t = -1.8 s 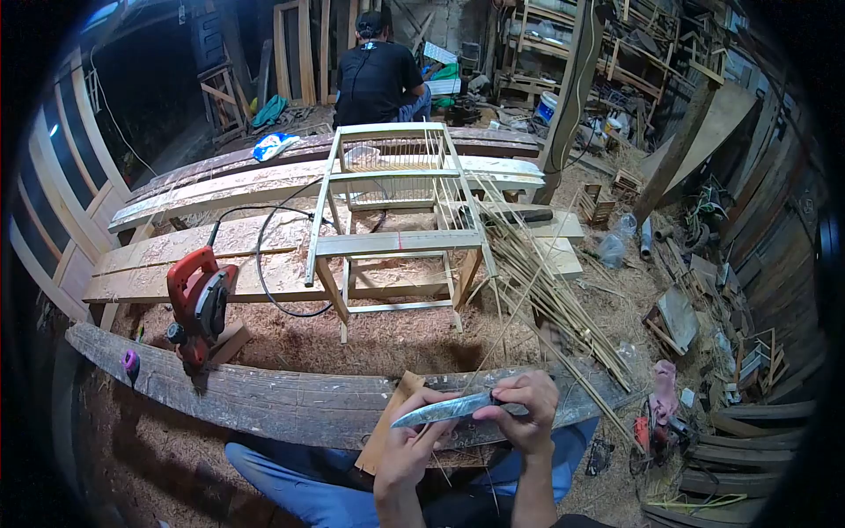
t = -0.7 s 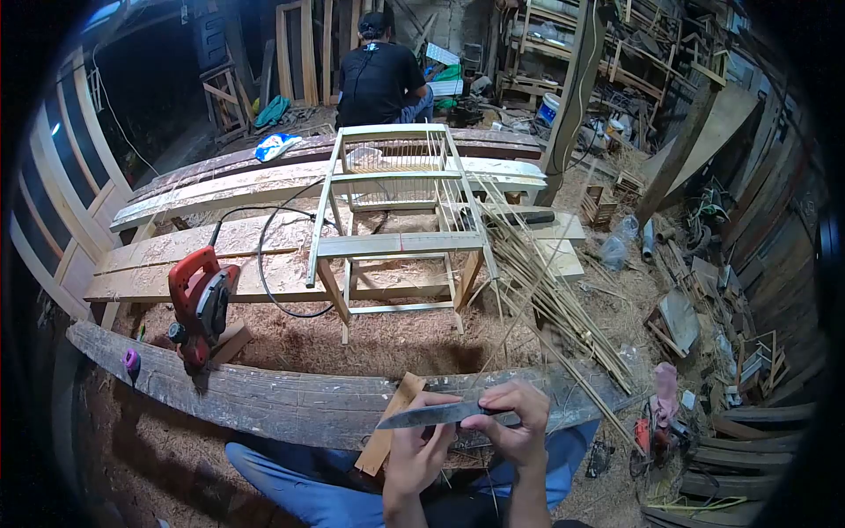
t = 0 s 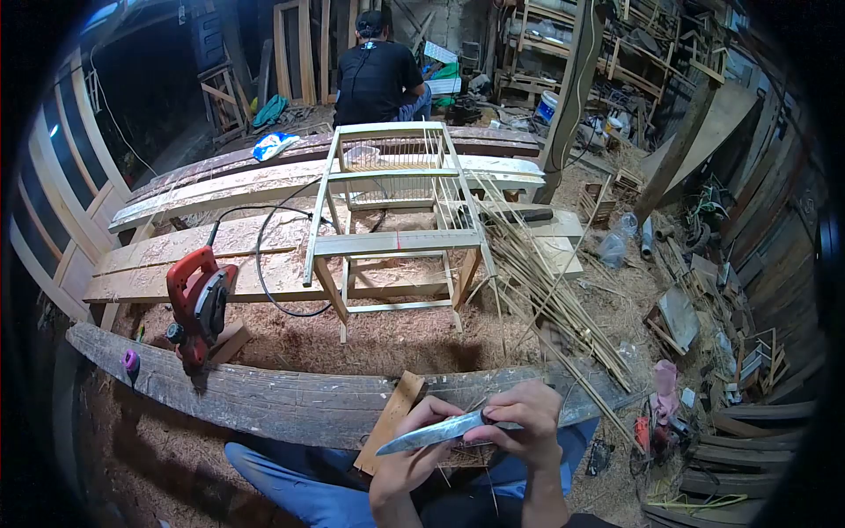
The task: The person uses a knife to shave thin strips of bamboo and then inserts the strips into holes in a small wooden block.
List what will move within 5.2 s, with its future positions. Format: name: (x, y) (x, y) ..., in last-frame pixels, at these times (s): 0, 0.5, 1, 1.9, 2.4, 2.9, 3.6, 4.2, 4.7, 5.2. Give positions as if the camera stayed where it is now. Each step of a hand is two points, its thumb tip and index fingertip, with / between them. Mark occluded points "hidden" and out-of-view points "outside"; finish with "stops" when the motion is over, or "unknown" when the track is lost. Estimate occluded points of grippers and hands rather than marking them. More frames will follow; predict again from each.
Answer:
knife with black handle: (457, 426) (462, 437) (485, 416) (448, 405) (445, 416) (475, 393) (447, 417) (468, 389) (439, 402) (459, 398)
thin bamboo strip: (524, 335) (509, 334) (486, 358) (451, 327) (487, 333) (491, 352) (445, 345) (463, 360) (478, 357) (502, 361)
left hand: (460, 425)/(459, 411) (451, 421)/(466, 424) (459, 419)/(466, 423) (428, 396)/(432, 385) (446, 413)/(456, 400) (453, 409)/(464, 407) (426, 387)/(433, 377) (435, 403)/(442, 396) (439, 407)/(441, 396) (456, 407)/(456, 385)
right hand: (467, 431)/(490, 411) (470, 447)/(497, 417) (492, 419)/(520, 398) (453, 413)/(480, 395) (451, 427)/(477, 404) (485, 395)/(512, 382) (449, 424)/(475, 405) (468, 400)/(497, 389) (441, 416)/(467, 401) (465, 407)/(494, 395)

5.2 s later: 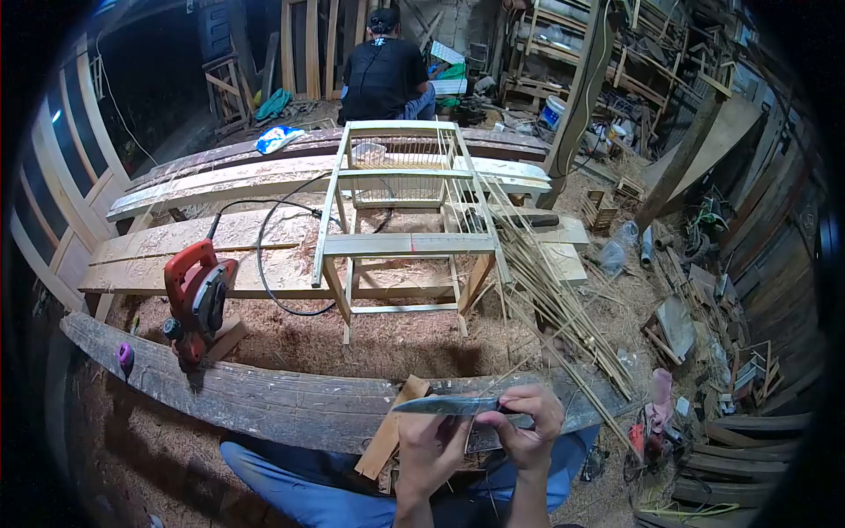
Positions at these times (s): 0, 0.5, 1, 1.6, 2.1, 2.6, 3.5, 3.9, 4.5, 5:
knife with black handle: (470, 405) (505, 383) (456, 419) (492, 415) (497, 412) (467, 428) (474, 426) (479, 426) (541, 392) (466, 423)
thin bamboo strip: (514, 368) (453, 349) (491, 355) (515, 364) (481, 345) (521, 367) (524, 368) (526, 356) (478, 353) (513, 358)
left hand: (465, 414)/(467, 392) (424, 394)/(429, 379) (454, 415)/(457, 404) (475, 424)/(480, 421) (458, 413)/(458, 407) (473, 429)/(473, 417) (476, 425)/(482, 415) (471, 432)/(479, 418) (449, 412)/(457, 406) (471, 424)/(476, 413)
right hand: (475, 415)/(505, 402) (506, 392)/(531, 386) (459, 429)/(483, 411) (491, 420)/(519, 406) (504, 413)/(527, 402) (473, 434)/(495, 417) (473, 435)/(499, 415) (480, 433)/(508, 412) (535, 401)/(553, 389) (469, 432)/(496, 412)

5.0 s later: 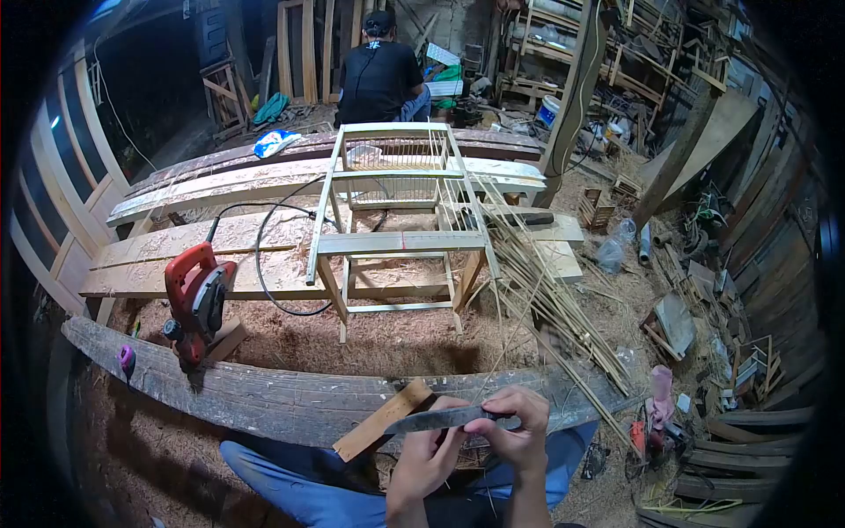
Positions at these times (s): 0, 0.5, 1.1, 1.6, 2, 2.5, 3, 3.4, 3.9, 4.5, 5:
knife with black handle: (458, 417) (460, 422) (463, 429) (470, 430) (565, 361) (466, 404) (464, 402) (452, 409) (466, 404) (470, 400) (502, 387)
thin bamboo strip: (504, 352) (506, 348) (515, 342) (520, 340) (502, 369) (490, 344) (494, 348) (494, 352) (498, 356) (494, 351) (438, 341)
left hand: (463, 418)/(469, 407) (464, 417)/(470, 408) (470, 429)/(472, 414) (470, 426)/(476, 418) (454, 420)/(468, 419) (457, 406)/(458, 388) (458, 410)/(458, 397) (455, 414)/(453, 396) (458, 413)/(456, 405) (451, 409)/(451, 401) (420, 394)/(427, 386)
right hand: (461, 427)/(488, 407) (463, 430)/(491, 411) (469, 436)/(496, 416) (478, 436)/(510, 414) (558, 367)/(577, 366) (466, 416)/(497, 400) (463, 414)/(495, 400) (453, 420)/(486, 405) (466, 415)/(500, 400) (473, 403)/(500, 396) (497, 391)/(517, 386)

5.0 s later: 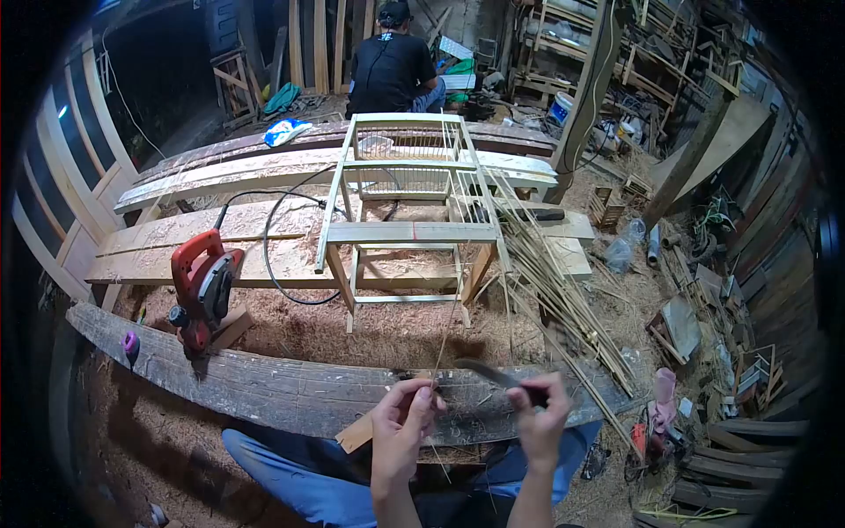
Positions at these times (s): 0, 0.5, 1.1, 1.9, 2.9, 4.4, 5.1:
knife with black handle: (508, 383) (467, 407) (561, 363) (466, 408) (551, 347) (478, 392) (472, 408)
thin bamboo strip: (446, 334) (488, 348) (488, 390) (501, 345) (522, 366) (500, 349) (521, 350)
left hand: (426, 387)/(433, 380) (463, 404)/(464, 395) (447, 413)/(452, 414) (467, 410)/(469, 402) (471, 413)/(475, 409) (463, 408)/(472, 393) (466, 414)/(477, 390)
right hand: (504, 387)/(524, 382) (464, 418)/(496, 400) (557, 364)/(575, 367) (468, 415)/(498, 397) (527, 348)/(531, 354) (475, 402)/(487, 376) (474, 419)/(494, 393)

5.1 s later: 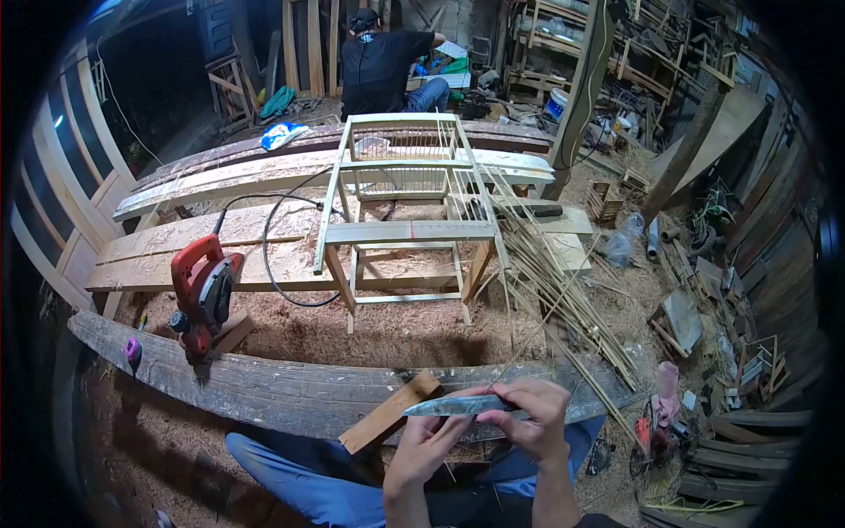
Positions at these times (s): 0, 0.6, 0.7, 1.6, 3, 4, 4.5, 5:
knife with black handle: (474, 405) (464, 401) (461, 404) (488, 390) (495, 381) (479, 398) (480, 402) (518, 360)
thin bamboo strip: (522, 346) (512, 329) (514, 320) (524, 343) (531, 337) (533, 335) (535, 333) (465, 332)
left hand: (469, 411)/(479, 387) (464, 399)/(469, 375) (459, 404)/(466, 380) (478, 399)/(483, 381) (479, 399)/(482, 389) (472, 403)/(483, 391) (478, 409)/(484, 388) (435, 384)/(440, 376)
right hand: (476, 416)/(496, 389) (463, 414)/(480, 390) (462, 415)/(477, 393) (485, 400)/(499, 381) (491, 391)/(507, 376) (478, 409)/(494, 387) (480, 414)/(499, 390) (522, 369)/(535, 366)

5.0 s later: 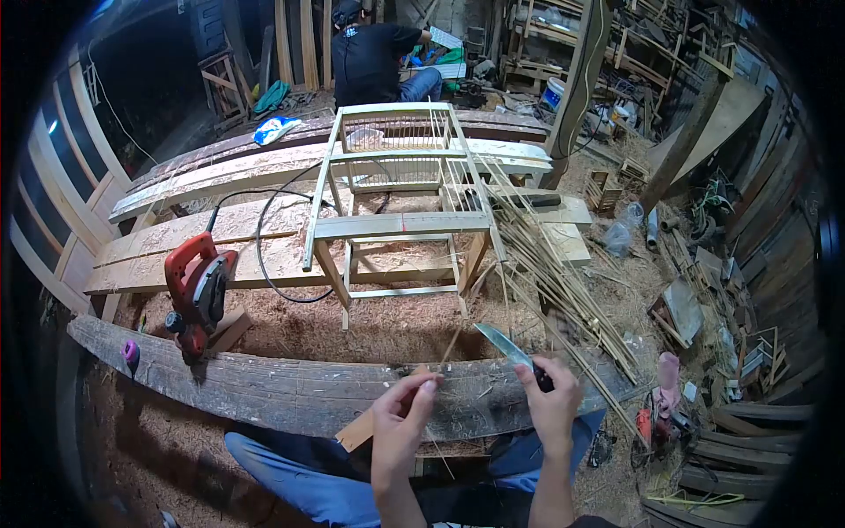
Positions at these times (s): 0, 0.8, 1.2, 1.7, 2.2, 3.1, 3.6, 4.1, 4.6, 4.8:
knife with black handle: (516, 355) (512, 382) stops
thin bamboo strip: (461, 327) (519, 346) (534, 386) (516, 382) (541, 398) (515, 421) (518, 422) (521, 426) (526, 425) (534, 419)
small flat wooden block: (384, 409) (384, 409) (384, 409) (384, 409) (388, 403) (403, 385) (411, 383) (416, 377) (452, 386) (435, 378)
left hand: (430, 382)/(435, 373) (452, 395)/(448, 386) (444, 412)/(442, 399) (421, 405)/(423, 390) (397, 416)/(381, 378) (408, 382)/(404, 363) (415, 382)/(412, 365) (421, 385)/(411, 357) (447, 403)/(453, 359) (440, 395)/(437, 354)
right hand: (520, 365)/(533, 360) (504, 397)/(517, 377) (528, 377)/(532, 370) (492, 388)/(497, 381) (465, 391)/(470, 386) (448, 400)/(452, 394) (457, 398)/(461, 393) (459, 403)/(464, 398) (465, 395)/(472, 388) (474, 393)/(479, 383)

